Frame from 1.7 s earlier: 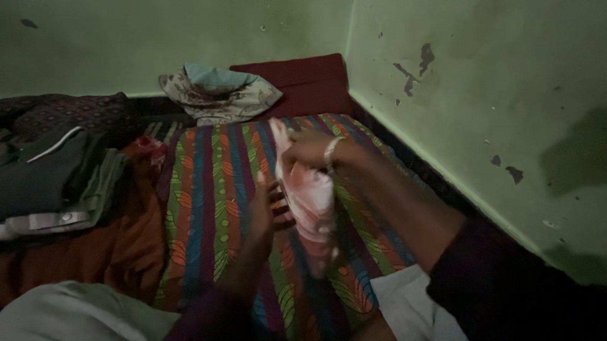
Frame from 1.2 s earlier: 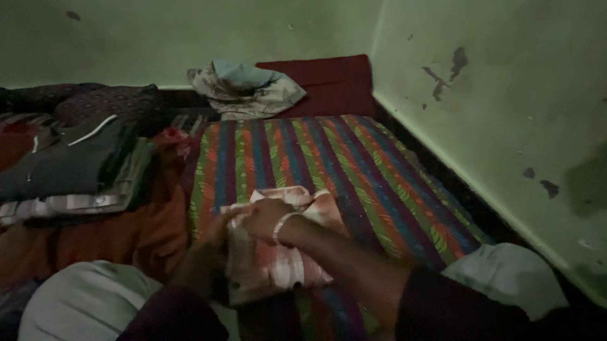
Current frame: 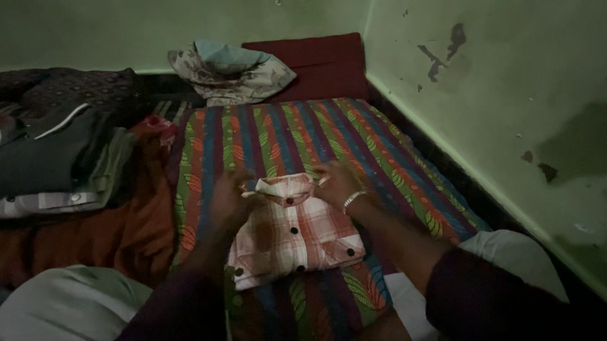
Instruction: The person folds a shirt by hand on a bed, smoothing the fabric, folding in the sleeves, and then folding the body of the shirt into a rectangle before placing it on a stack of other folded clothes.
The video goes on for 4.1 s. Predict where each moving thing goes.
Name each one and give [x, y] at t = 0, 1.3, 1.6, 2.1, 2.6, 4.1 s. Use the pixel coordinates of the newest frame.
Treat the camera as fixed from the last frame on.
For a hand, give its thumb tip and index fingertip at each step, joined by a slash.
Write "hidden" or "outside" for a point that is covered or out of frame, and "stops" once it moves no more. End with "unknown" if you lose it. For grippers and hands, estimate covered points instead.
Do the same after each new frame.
left hand: [258, 193]/[245, 175] [269, 185]/[264, 194] [275, 208]/[283, 194] [290, 199]/[281, 190] [291, 202]/[285, 187] [242, 188]/[233, 188]
right hand: [309, 194]/[314, 168] [302, 192]/[299, 190] [302, 198]/[292, 191] [301, 200]/[311, 193] [290, 188]/[303, 165] [335, 177]/[335, 183]

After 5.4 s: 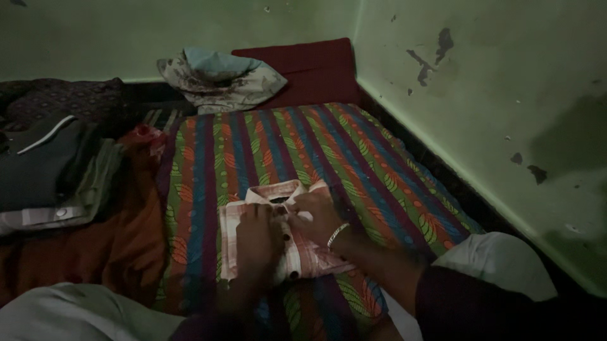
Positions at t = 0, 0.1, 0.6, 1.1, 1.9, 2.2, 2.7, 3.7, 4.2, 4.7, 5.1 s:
left hand: [279, 230]/[272, 212] [282, 232]/[272, 209] [278, 228]/[256, 205] [277, 232]/[260, 212] [283, 234]/[263, 208] [280, 233]/[262, 206] [268, 213]/[245, 201] [277, 218]/[250, 197] [276, 215]/[248, 198] [266, 215]/[236, 202] [246, 217]/[218, 203]
right hand: [289, 216]/[289, 210] [294, 217]/[288, 204] [278, 227]/[290, 202] [277, 236]/[288, 206] [279, 234]/[287, 206] [278, 231]/[290, 202] [293, 219]/[301, 206] [287, 202]/[307, 183] [286, 204]/[307, 183] [290, 198]/[308, 180] [295, 198]/[308, 180]

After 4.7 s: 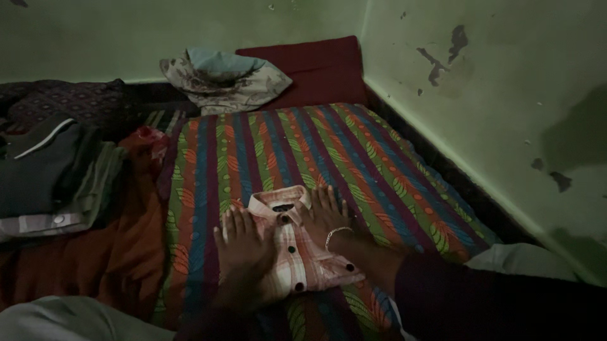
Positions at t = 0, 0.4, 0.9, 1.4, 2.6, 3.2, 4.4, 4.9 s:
pink and white plaid shirt: [291, 247] [292, 246] [294, 247] [289, 248] [289, 245] [289, 244] [239, 195] [164, 186]
left hand: [271, 223]/[242, 208] [251, 224]/[223, 209] [259, 219]/[235, 208] [278, 235]/[248, 223] [244, 237]/[224, 238] [242, 239]/[230, 257] [180, 189]/[182, 172] [79, 184]/[95, 179]
right hand: [297, 204]/[315, 186] [302, 204]/[315, 186] [313, 192]/[328, 180] [291, 234]/[312, 208] [315, 243]/[311, 228] [322, 225]/[346, 219] [288, 164]/[281, 178] [212, 149]/[237, 145]

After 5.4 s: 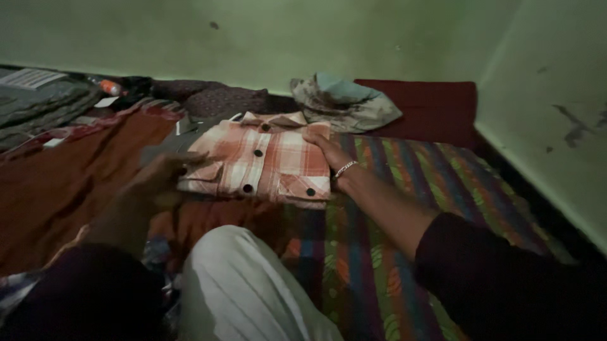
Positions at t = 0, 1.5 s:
pink and white plaid shirt: [258, 158] [192, 141]
left hand: [182, 150]/[183, 150] [141, 172]/[133, 171]
right hand: [307, 136]/[305, 142] [241, 150]/[247, 148]

